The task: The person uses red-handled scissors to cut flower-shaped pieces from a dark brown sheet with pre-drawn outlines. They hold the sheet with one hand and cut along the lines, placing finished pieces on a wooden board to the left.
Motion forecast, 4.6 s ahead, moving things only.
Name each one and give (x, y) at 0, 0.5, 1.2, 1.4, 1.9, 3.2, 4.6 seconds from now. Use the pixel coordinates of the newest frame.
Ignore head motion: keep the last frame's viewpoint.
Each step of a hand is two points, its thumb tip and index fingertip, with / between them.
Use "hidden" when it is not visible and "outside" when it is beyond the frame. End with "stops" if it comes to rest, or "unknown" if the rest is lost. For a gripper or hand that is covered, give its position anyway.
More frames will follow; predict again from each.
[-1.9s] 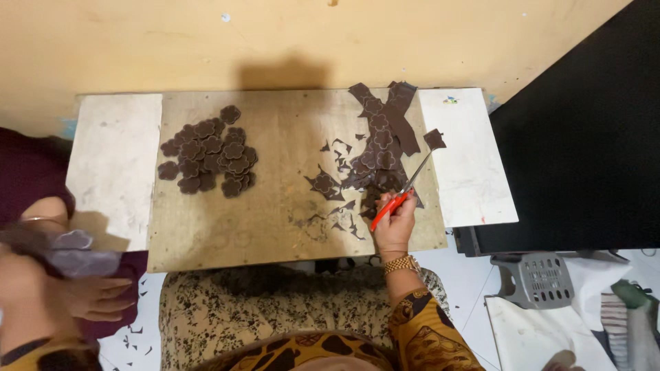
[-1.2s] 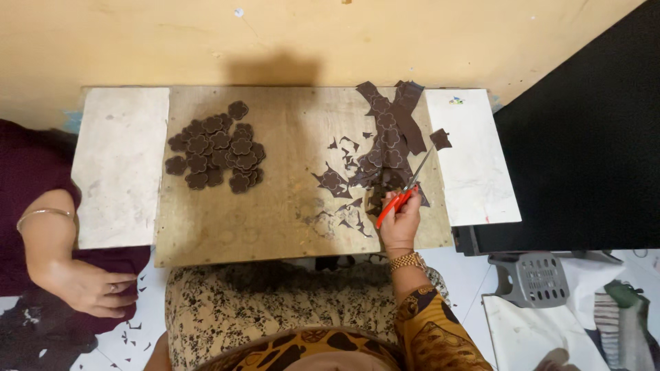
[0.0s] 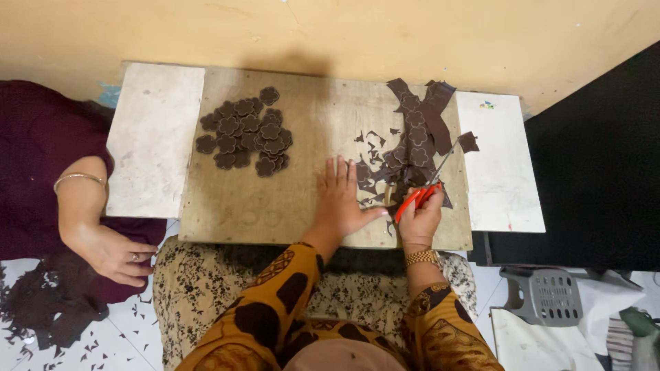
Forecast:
red-handled scissors: (429, 184) (452, 227) (453, 213) (454, 211) (471, 202) (455, 188) (436, 175)
brown strip with flower outlines: (417, 135) (417, 135) (417, 135) (417, 135) (417, 135) (408, 158) (388, 170)
small brown offcut scraps: (370, 185) (389, 206) (414, 168) (412, 165) (406, 189) stops
left hand: (384, 213)/(349, 161) (403, 209)/(368, 167) (406, 220)/(390, 167) (399, 203)/(380, 162) (406, 221)/(377, 163) (405, 150)/(396, 143) (368, 183)/(363, 178)
right hand: (410, 187)/(425, 182) (431, 214)/(442, 216) (427, 206)/(431, 206) (429, 204)/(435, 203) (446, 193)/(448, 196) (432, 180)/(439, 185) (416, 177)/(432, 170)

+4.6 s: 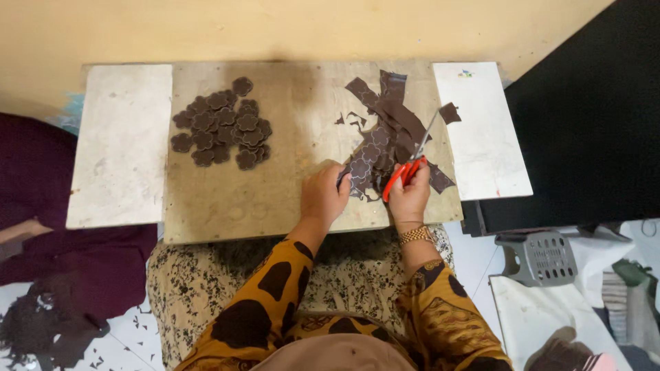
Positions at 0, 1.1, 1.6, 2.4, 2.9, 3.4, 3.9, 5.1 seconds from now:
red-handled scissors: (415, 160) (412, 130) (459, 164) (407, 194) (411, 197) (410, 199) (413, 203) (411, 207)
brown strip with flower outlines: (366, 160) (350, 150) (388, 108) (351, 121) (354, 126) (350, 127) (358, 122) (365, 115)
left hand: (349, 176)/(343, 171) (344, 154)/(345, 141) (399, 164)/(413, 151) (391, 157)/(390, 151) (396, 162)/(392, 156) (394, 164)/(392, 156) (394, 166)/(394, 151) (394, 174)/(394, 146)
right hand: (396, 164)/(410, 155) (400, 146)/(411, 135) (416, 173)/(432, 170) (399, 228)/(375, 206) (407, 223)/(379, 213) (410, 224)/(382, 221) (412, 226)/(393, 230) (406, 234)/(392, 233)

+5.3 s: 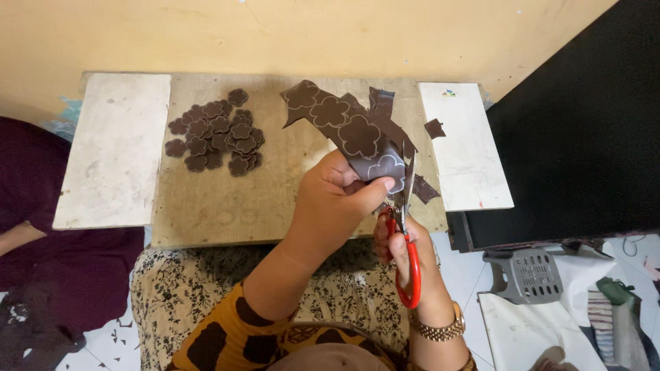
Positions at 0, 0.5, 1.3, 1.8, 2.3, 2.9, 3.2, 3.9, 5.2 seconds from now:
red-handled scissors: (401, 216) (401, 212) (394, 216) (393, 216) (396, 217) (393, 218) stops
brown strip with flower outlines: (353, 132) (352, 141) (343, 125) (343, 118) (364, 113) (370, 114) (370, 115) (388, 136) (392, 149)
left hand: (387, 184)/(387, 162) (390, 181)/(389, 168) (372, 176)/(375, 158) (369, 173)/(373, 148) (376, 176)/(385, 150) (372, 177)/(374, 133) (370, 180)/(376, 133) (367, 181)/(368, 132) (374, 187)/(373, 141)
right hand: (399, 236)/(381, 238) (401, 230)/(382, 239) (386, 232)/(377, 246) (384, 231)/(376, 247) (395, 230)/(377, 243) (388, 233)/(378, 249) (388, 234)/(374, 247) (385, 238)/(379, 253) (384, 238)/(380, 252)

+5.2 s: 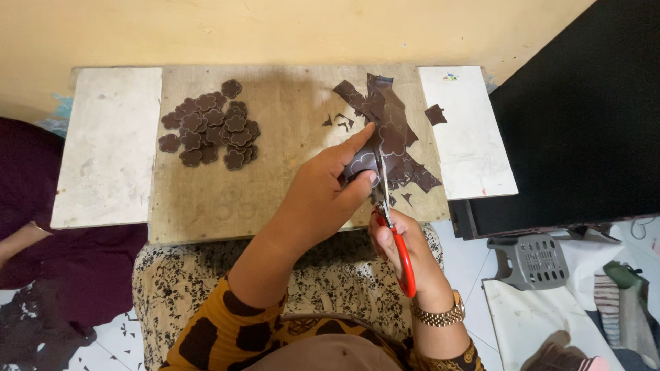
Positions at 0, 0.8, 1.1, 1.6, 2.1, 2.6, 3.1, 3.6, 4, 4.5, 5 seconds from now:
red-handled scissors: (387, 211) (394, 212) (396, 215) (398, 213) (404, 211) (410, 213) (404, 214) stops
brown strip with flower outlines: (388, 137) (384, 130) (375, 125) (372, 125) (372, 130) (377, 129) (386, 130) (387, 136) (389, 132) (385, 133) (382, 129)
left hand: (370, 177)/(368, 129) (372, 175)/(369, 165) (375, 180)/(378, 165) (379, 179)/(378, 166) (385, 180)/(383, 163) (383, 180)/(382, 164) (381, 187)/(381, 172) (383, 190)/(383, 175) (386, 187)/(386, 175) (382, 186)/(378, 176) (383, 183)/(380, 175)
right hand: (381, 229)/(379, 243) (392, 233)/(379, 240) (395, 236)/(375, 242) (398, 232)/(383, 241) (405, 230)/(384, 236) (418, 239)/(381, 234) (411, 243)/(379, 238) (405, 241)/(383, 238) (406, 236)/(393, 241) (405, 237)/(384, 240) (401, 232)/(385, 239)

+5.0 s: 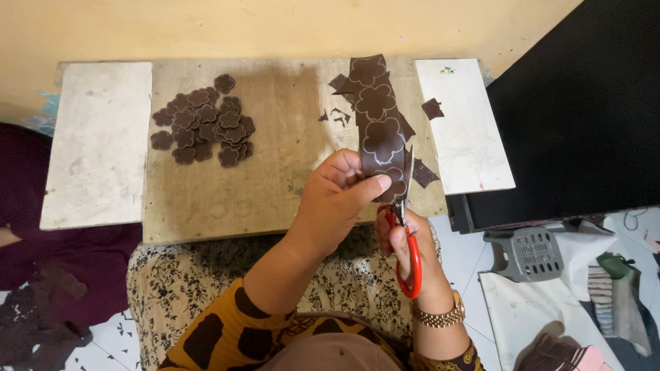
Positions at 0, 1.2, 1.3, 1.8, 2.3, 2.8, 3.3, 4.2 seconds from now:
red-handled scissors: (401, 210) (392, 210) (395, 208) (392, 205) (390, 203) (385, 207) (387, 213) (388, 215)
brown strip with flower outlines: (379, 126) (388, 133) (396, 130) (408, 136) (404, 137) (395, 151) (402, 169) (402, 177)
left hand: (381, 180)/(378, 172) (368, 172)/(365, 157) (375, 170)/(371, 157) (372, 165)/(373, 172) (368, 164)/(368, 171) (361, 162)/(365, 163) (368, 174)/(368, 174) (372, 182)/(368, 179)
right hand: (399, 231)/(383, 236) (385, 227)/(386, 241) (386, 224)/(383, 235) (388, 227)/(374, 231) (387, 226)/(378, 237) (378, 228)/(375, 239) (386, 235)/(380, 243) (388, 241)/(379, 246)

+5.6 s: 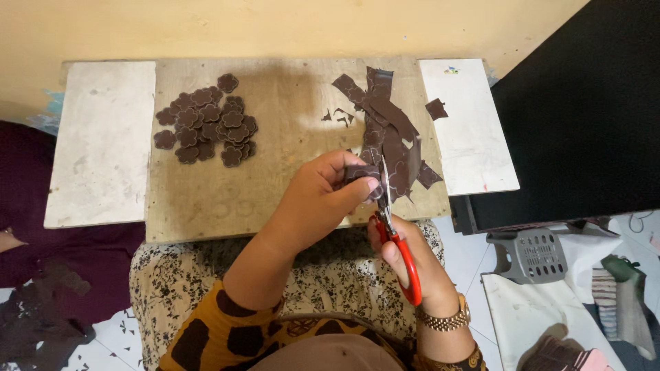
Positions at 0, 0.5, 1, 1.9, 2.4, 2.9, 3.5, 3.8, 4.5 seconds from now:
red-handled scissors: (387, 216) (389, 215) (389, 216) (403, 215) (403, 213) (401, 215) (397, 211) (394, 213) (382, 209)
brown strip with flower outlines: (397, 168) (402, 176) (409, 182) (410, 163) (415, 151) (410, 167) (385, 176) (383, 166) (367, 178)
left hand: (372, 185)/(371, 179) (374, 185)/(373, 171) (373, 186)/(371, 171) (386, 188)/(379, 190) (386, 184)/(379, 186) (378, 182)/(379, 179) (366, 172)/(356, 145) (385, 176)/(387, 167) (371, 176)/(373, 174)
right hand: (388, 245)/(376, 246) (388, 245)/(376, 241) (389, 241)/(382, 247) (404, 237)/(374, 229) (404, 235)/(383, 240) (396, 236)/(390, 246) (392, 232)/(383, 240) (389, 235)/(376, 239) (380, 234)/(360, 229)

